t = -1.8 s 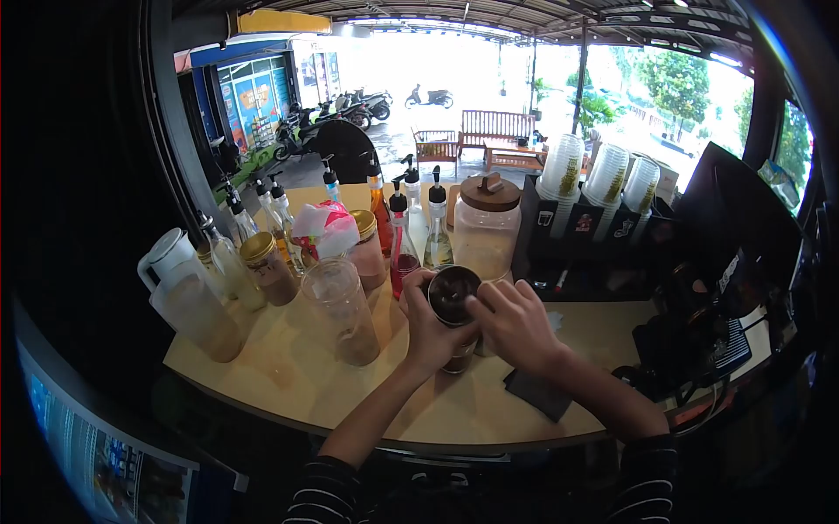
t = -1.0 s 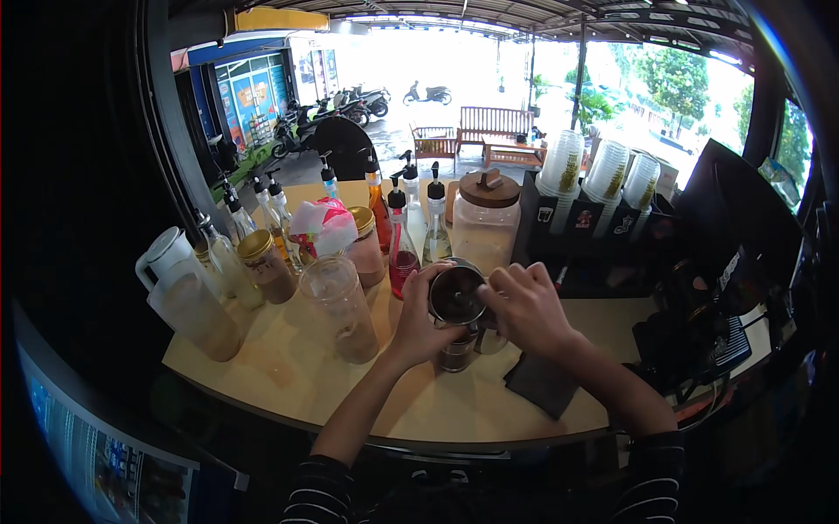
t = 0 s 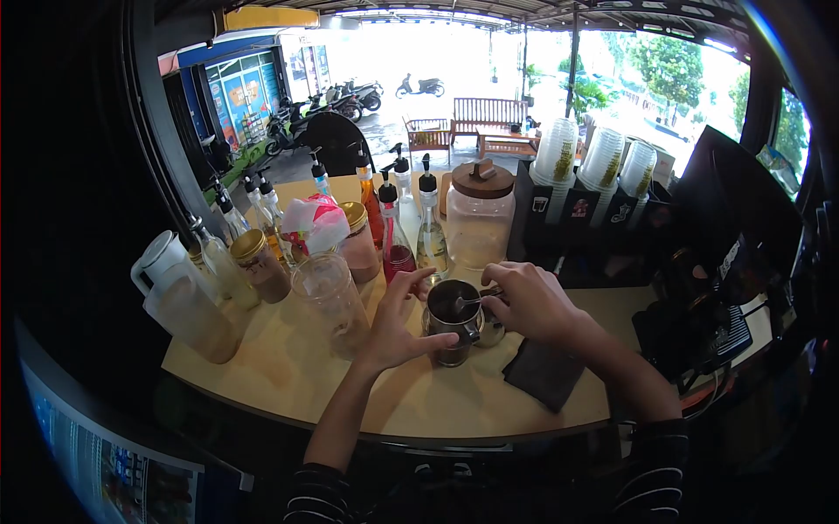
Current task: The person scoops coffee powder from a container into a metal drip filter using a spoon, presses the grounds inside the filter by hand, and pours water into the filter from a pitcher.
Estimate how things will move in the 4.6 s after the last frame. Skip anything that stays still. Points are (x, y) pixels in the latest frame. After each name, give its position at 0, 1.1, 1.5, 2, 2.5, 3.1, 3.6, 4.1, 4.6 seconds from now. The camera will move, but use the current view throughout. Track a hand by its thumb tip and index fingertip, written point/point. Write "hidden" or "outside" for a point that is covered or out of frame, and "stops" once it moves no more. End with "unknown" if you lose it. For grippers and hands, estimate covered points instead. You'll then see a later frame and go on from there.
metal spoon: (475, 300) (422, 290) (418, 281) (420, 278) (422, 279) (421, 280) (422, 281) (415, 275) (414, 280)
small steel pitcher: (490, 327) (497, 317) (525, 286) (502, 266) (493, 263) (493, 265) (489, 265) (486, 266) (480, 258)
left hand: (458, 337)/(430, 268) (413, 277)/(414, 275) (403, 270)/(408, 269) (402, 269)/(410, 267) (404, 270)/(411, 268) (404, 271)/(410, 269) (404, 272)/(410, 269) (400, 267)/(404, 265) (401, 276)/(405, 271)
right hand: (488, 301)/(490, 286) (517, 310)/(518, 322) (551, 265)/(557, 277) (516, 244)/(534, 247) (501, 242)/(520, 239) (497, 247)/(514, 243) (491, 247)/(510, 247) (488, 248)/(504, 248) (483, 241)/(499, 236)

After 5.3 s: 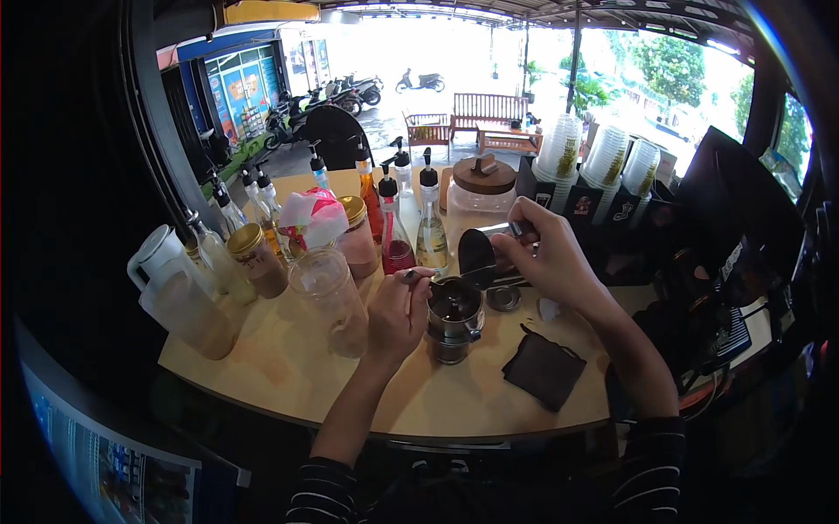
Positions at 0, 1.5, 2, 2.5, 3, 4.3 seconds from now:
metal drip coffee filter: (455, 308) (455, 308) (455, 308) (453, 302) (450, 291) (448, 295)
metal spoon: (430, 279) (420, 291) (474, 310) (463, 306) (464, 309) (469, 288)
small steel pitcher: (490, 257) (503, 317) (503, 321) (503, 327) (502, 338) (502, 338)
left hand: (423, 280)/(426, 273) (407, 290)/(411, 280) (471, 314)/(477, 297) (464, 338)/(443, 283) (460, 327)/(438, 263) (447, 327)/(455, 260)
right hand: (495, 238)/(514, 234) (526, 303)/(530, 312) (476, 319)/(476, 269) (475, 325)/(466, 311) (477, 324)/(469, 312) (473, 286)/(475, 288)

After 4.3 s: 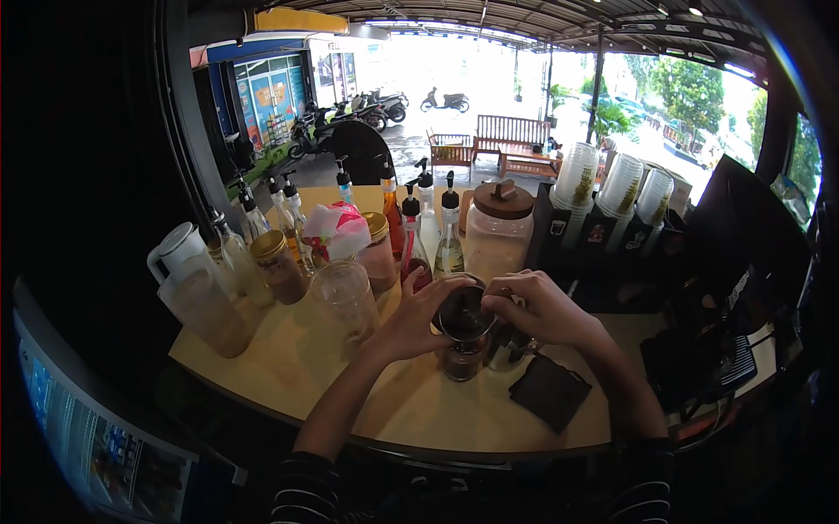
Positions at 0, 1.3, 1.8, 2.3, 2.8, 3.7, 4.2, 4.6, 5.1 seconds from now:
metal spoon: (482, 307) (509, 305) (508, 312) (492, 313) (499, 305) (502, 304) (557, 317) (555, 325) (551, 337)
small steel pitcher: (507, 348) (507, 348) (507, 348) (507, 348) (507, 348) (507, 348) (507, 348) (507, 348) (527, 342)
left hand: (459, 343)/(471, 281) (489, 335)/(447, 283) (490, 337)/(444, 285) (482, 333)/(443, 280) (469, 336)/(461, 272) (463, 338)/(462, 273) (474, 326)/(449, 268) (473, 326)/(447, 268) (480, 330)/(456, 272)
right hand: (486, 306)/(488, 307) (488, 288)/(486, 286) (484, 306)/(483, 301) (476, 311)/(476, 304) (500, 282)/(493, 285) (504, 269)/(500, 278) (571, 320)/(563, 317) (556, 358)/(546, 347) (542, 343)/(537, 338)

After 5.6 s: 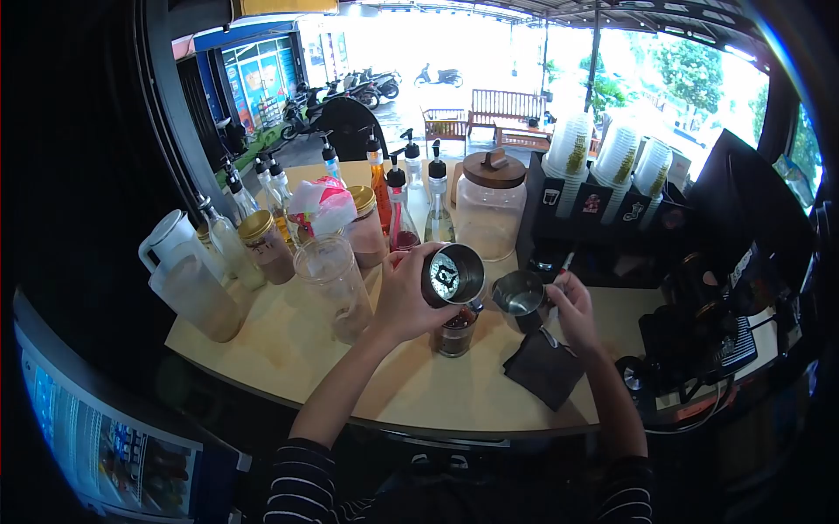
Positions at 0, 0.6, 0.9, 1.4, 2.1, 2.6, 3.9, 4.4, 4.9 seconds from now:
small steel pitcher: (522, 300) (499, 245) (487, 240) (481, 236) (483, 237) (483, 237) (492, 238) (492, 249) (540, 260)
left hand: (460, 308)/(440, 246) (470, 312)/(443, 255) (467, 310)/(441, 255) (467, 310)/(441, 256) (469, 309)/(441, 255) (469, 311)/(438, 257) (477, 310)/(446, 257) (472, 306)/(440, 255) (461, 295)/(430, 240)
right hand: (549, 285)/(555, 293) (515, 225)/(535, 225) (500, 222)/(517, 220) (489, 222)/(513, 217) (484, 222)/(508, 217) (484, 220)/(507, 215) (492, 220)/(511, 213) (491, 234)/(509, 224) (562, 237)/(573, 243)

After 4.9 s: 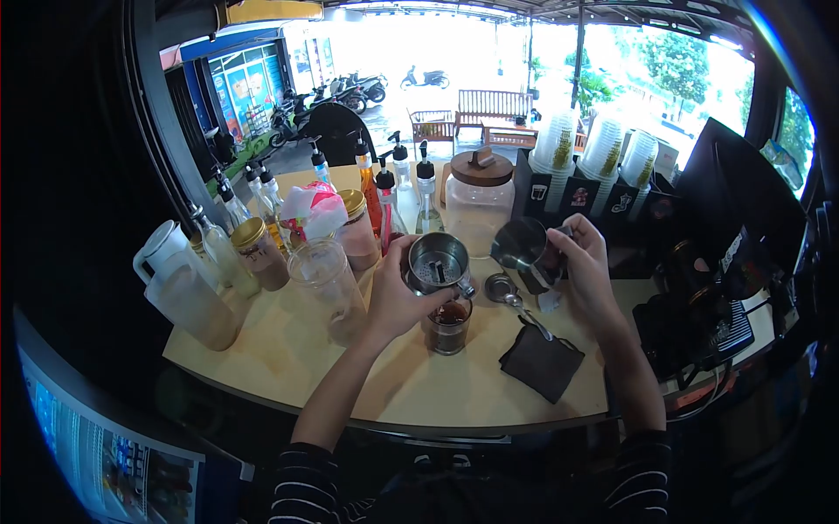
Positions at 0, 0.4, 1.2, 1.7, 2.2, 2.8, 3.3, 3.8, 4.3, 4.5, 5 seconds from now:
metal drip coffee filter: (437, 265) (441, 256) (443, 279) (446, 289) (448, 292) (433, 285) stops
small steel pitcher: (528, 252) (514, 300) (495, 315) (493, 317) (493, 316) (502, 326) stops
clear plastic coffee powder container: (330, 292) (330, 292) (330, 292) (330, 292) (330, 292) (333, 279) (366, 282) (373, 296) stops
left hand: (453, 291)/(421, 239) (457, 284)/(423, 232) (462, 302)/(423, 256) (467, 309)/(425, 266) (457, 311)/(408, 267) (365, 313)/(314, 289) (369, 325)/(338, 272) (369, 332)/(340, 279) stops
right hand: (550, 230)/(561, 235) (538, 280)/(548, 288) (522, 308)/(525, 315) (521, 313)/(523, 319) (520, 317)/(524, 320) (545, 291)/(546, 287) (373, 287)/(368, 281) (362, 317)/(364, 312) (382, 305)/(376, 302) (384, 310)/(379, 307) (378, 318)/(369, 314)

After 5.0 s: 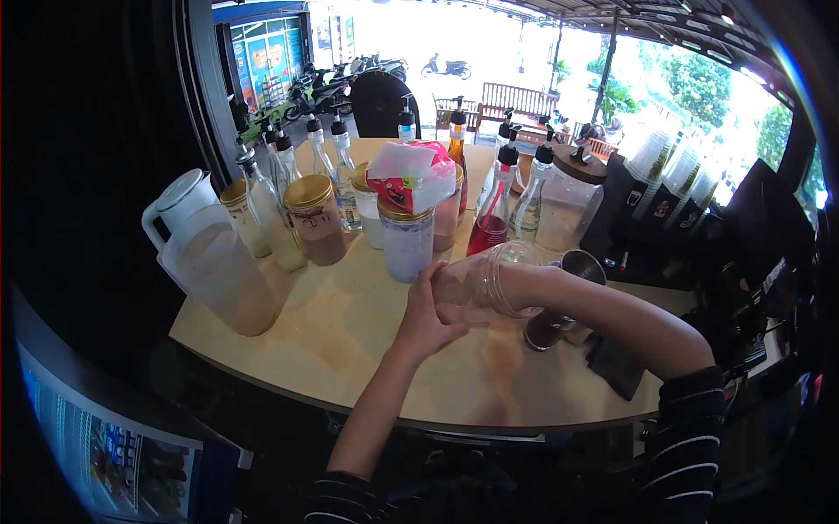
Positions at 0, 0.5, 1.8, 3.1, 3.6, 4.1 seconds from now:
clear plastic coffee powder container: (485, 284) (483, 283) (477, 273) (442, 267) stops
white plastic scoop: hidden hidden (507, 260) (614, 264) (611, 259) (617, 271)
right hand: (480, 309)/(466, 303) (494, 305)/(478, 301) (548, 258)/(535, 259) (637, 287)/(636, 274) (634, 283)/(634, 270) (640, 299)/(640, 285)

